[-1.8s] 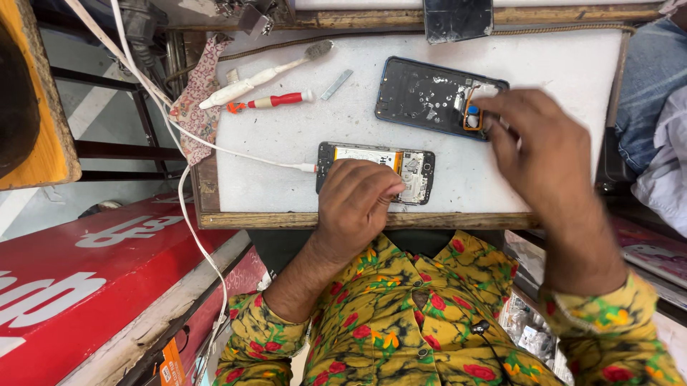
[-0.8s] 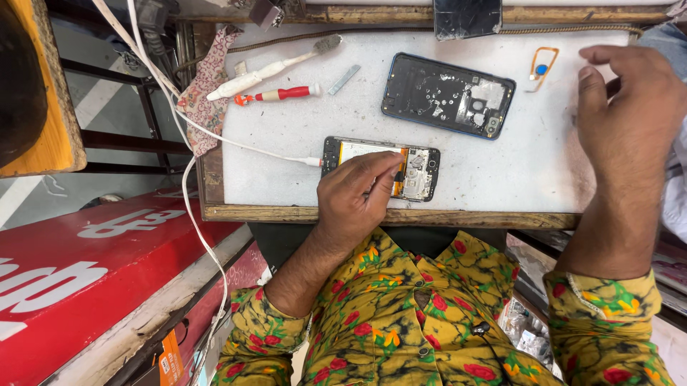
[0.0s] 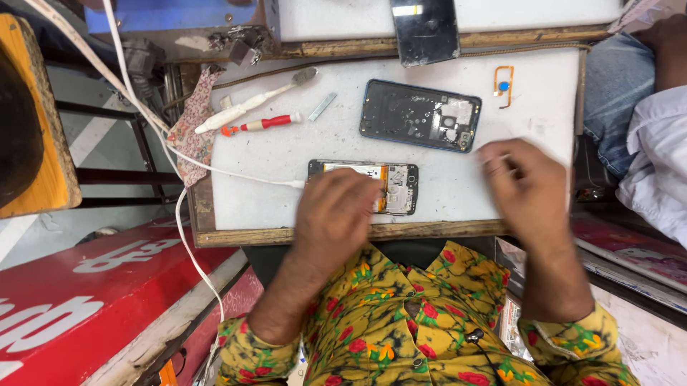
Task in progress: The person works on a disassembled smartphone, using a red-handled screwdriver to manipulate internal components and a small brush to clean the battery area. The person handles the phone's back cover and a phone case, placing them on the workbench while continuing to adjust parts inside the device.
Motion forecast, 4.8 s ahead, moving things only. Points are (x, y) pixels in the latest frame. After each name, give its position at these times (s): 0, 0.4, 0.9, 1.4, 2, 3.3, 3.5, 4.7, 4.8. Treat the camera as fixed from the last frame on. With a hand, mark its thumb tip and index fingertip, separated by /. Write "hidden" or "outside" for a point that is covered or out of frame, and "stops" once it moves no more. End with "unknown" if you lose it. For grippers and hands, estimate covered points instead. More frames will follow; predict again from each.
blue fingerprint sensor with orange flex cable: (502, 86) (502, 86) (502, 86) (506, 93) (410, 206) (386, 221) (379, 208) (382, 187) (389, 198)
left hand: (374, 198)/(377, 181) (341, 196)/(336, 160) (323, 174)/(319, 151) (321, 174)/(318, 156) (412, 251)/(406, 210) (375, 224)/(378, 209) (374, 210)/(371, 194) (382, 197)/(388, 158) (385, 209)/(388, 173)
right hand: (485, 157)/(486, 154) (531, 117)/(534, 121) (552, 82)/(554, 50) (510, 90)/(518, 75) (432, 212)/(434, 205) (396, 239)/(398, 211) (446, 200)/(448, 182) (421, 204)/(417, 189) (416, 205)/(413, 190)

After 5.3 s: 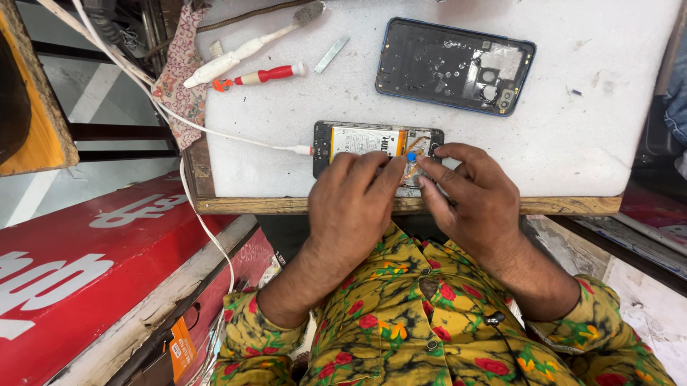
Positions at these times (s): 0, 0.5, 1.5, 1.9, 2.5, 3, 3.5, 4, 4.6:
opened smartphone with exposed battery: (378, 157) (378, 157) (378, 157) (378, 157) (378, 157) (378, 157) (365, 159) (367, 156) (383, 142)
left hand: (395, 185)/(400, 161) (392, 188)/(403, 155) (395, 167)/(404, 136) (393, 166)/(404, 135) (414, 168)/(407, 142) (346, 180)/(355, 152) (347, 200)/(351, 154) (352, 182)/(359, 152) (359, 155)/(370, 127)
right hand: (424, 182)/(423, 160) (421, 184)/(416, 156) (418, 183)/(418, 163) (414, 177)/(414, 156) (425, 181)/(422, 162) (450, 169)/(438, 152) (406, 201)/(395, 145) (410, 191)/(399, 145) (432, 158)/(404, 123)

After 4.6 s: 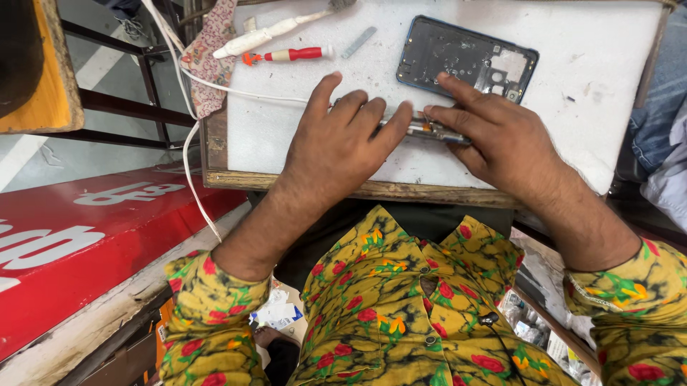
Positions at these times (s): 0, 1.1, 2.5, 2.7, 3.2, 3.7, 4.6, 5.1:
opened smartphone with exposed battery: (408, 127) (428, 93) (386, 124) (386, 124) (394, 125) (383, 126) stops
blue fingerprint sensor with orange flex cable: hidden hidden (410, 89) (409, 90) (419, 91) (413, 131) (464, 122) (464, 122)
white charging cable: (238, 92) (228, 108) (238, 94) stops
left hand: (386, 135)/(402, 107) (399, 93)/(404, 78) (391, 127)/(378, 107) (410, 115)/(406, 79) (416, 106)/(409, 75) (383, 164)/(392, 142) (389, 152)/(394, 117) (361, 147)/(365, 107)
right hand: (451, 149)/(430, 110) (454, 97)/(460, 51) (465, 135)/(451, 116) (468, 133)/(457, 109) (464, 137)/(461, 104) (447, 149)/(428, 129) (458, 142)/(452, 121) (435, 169)/(421, 151)

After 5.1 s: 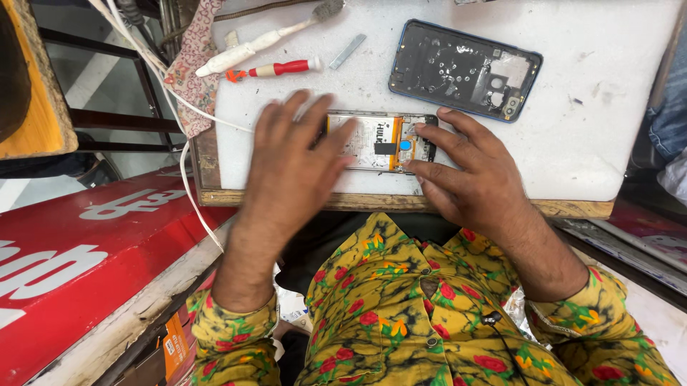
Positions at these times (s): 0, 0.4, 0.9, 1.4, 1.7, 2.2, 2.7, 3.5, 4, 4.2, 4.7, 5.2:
opened smartphone with exposed battery: (375, 142) (375, 142) (376, 142) (415, 135) (423, 138) (424, 142) (417, 145) stops
left hand: (352, 163)/(352, 124) (299, 160)/(295, 133) (308, 151)/(307, 134) (353, 154)/(346, 121) (366, 142)/(365, 109) (359, 149)/(362, 112) (361, 151)/(363, 114) (357, 152)/(362, 114) (356, 161)/(360, 123) (365, 192)/(367, 152) (365, 197)/(362, 146) (362, 194)/(357, 142)
right hand: (427, 181)/(412, 165) (425, 173)/(412, 152) (429, 177)/(416, 153) (396, 205)/(387, 177) (372, 202)/(366, 156) (368, 200)/(361, 155) (367, 200)/(360, 156) (365, 200)/(356, 155) (355, 190)/(347, 141) (349, 186)/(340, 133) (372, 204)/(362, 166) (377, 206)/(369, 171)

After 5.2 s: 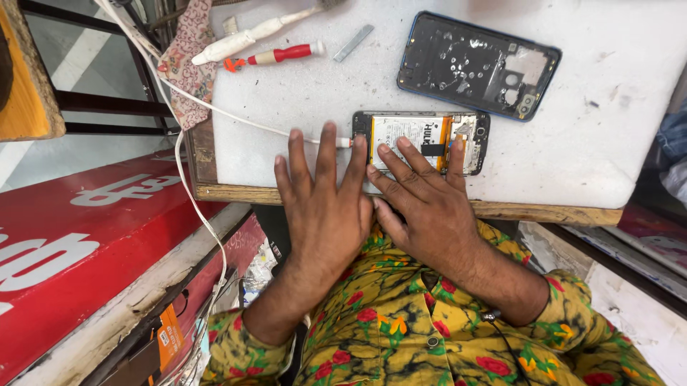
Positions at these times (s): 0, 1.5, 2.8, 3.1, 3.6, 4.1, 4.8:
left hand: (366, 194)/(363, 140) (365, 204)/(366, 155) (348, 164)/(352, 144) (356, 164)/(351, 155) (360, 160)/(354, 149) (356, 154)/(352, 143) (345, 158)/(351, 135)

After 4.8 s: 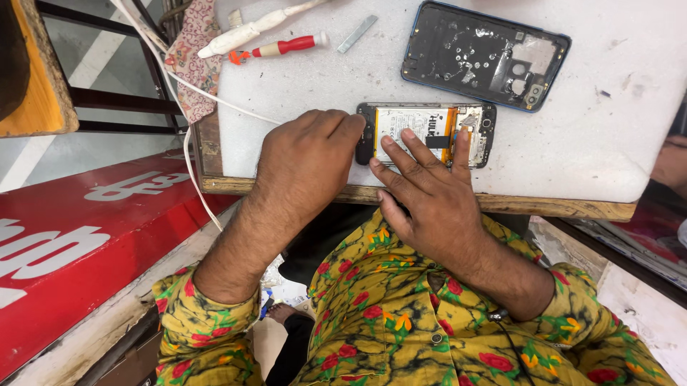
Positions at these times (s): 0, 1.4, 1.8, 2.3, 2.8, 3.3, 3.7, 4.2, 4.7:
left hand: (348, 148)/(354, 124) (355, 124)/(351, 108) (355, 118)/(355, 102) (363, 126)/(351, 125) (355, 115)/(345, 113) outside outside (330, 113)/(324, 97) (343, 123)/(335, 124)

